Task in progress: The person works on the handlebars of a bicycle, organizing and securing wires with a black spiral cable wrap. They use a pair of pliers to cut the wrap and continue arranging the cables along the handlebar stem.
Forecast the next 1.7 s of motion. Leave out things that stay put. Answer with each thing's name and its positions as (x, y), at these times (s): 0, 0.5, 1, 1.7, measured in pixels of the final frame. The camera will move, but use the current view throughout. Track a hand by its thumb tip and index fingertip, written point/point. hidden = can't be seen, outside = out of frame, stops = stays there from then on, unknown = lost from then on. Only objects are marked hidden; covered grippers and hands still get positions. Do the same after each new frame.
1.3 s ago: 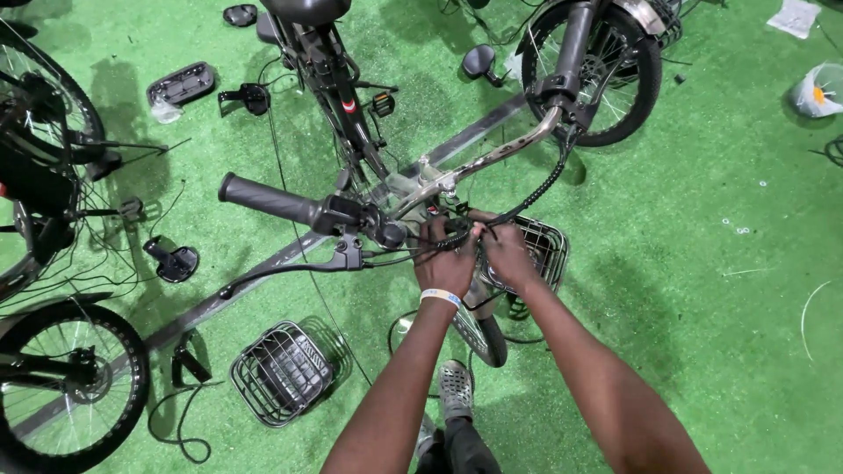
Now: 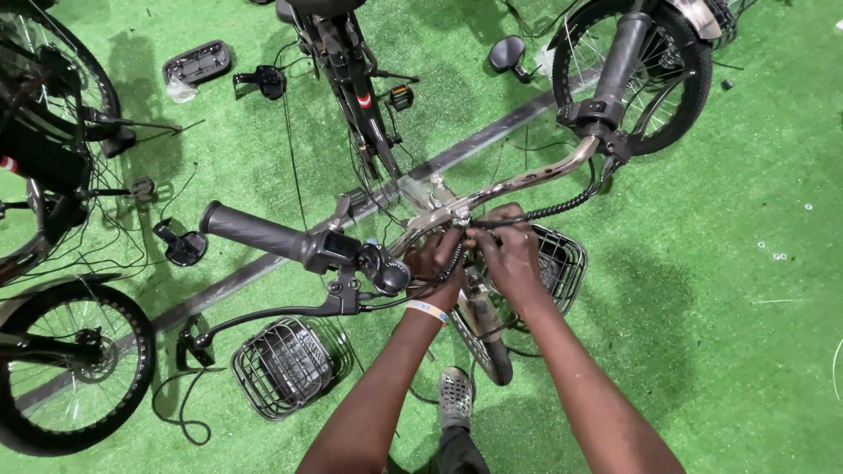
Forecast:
left hand: (461, 248)/(457, 233) (464, 231)/(459, 228) (460, 227)/(449, 230) (471, 242)/(453, 238)
right hand: (469, 227)/(472, 226) (471, 233)/(470, 230) (471, 223)/(475, 207) (491, 238)/(498, 229)

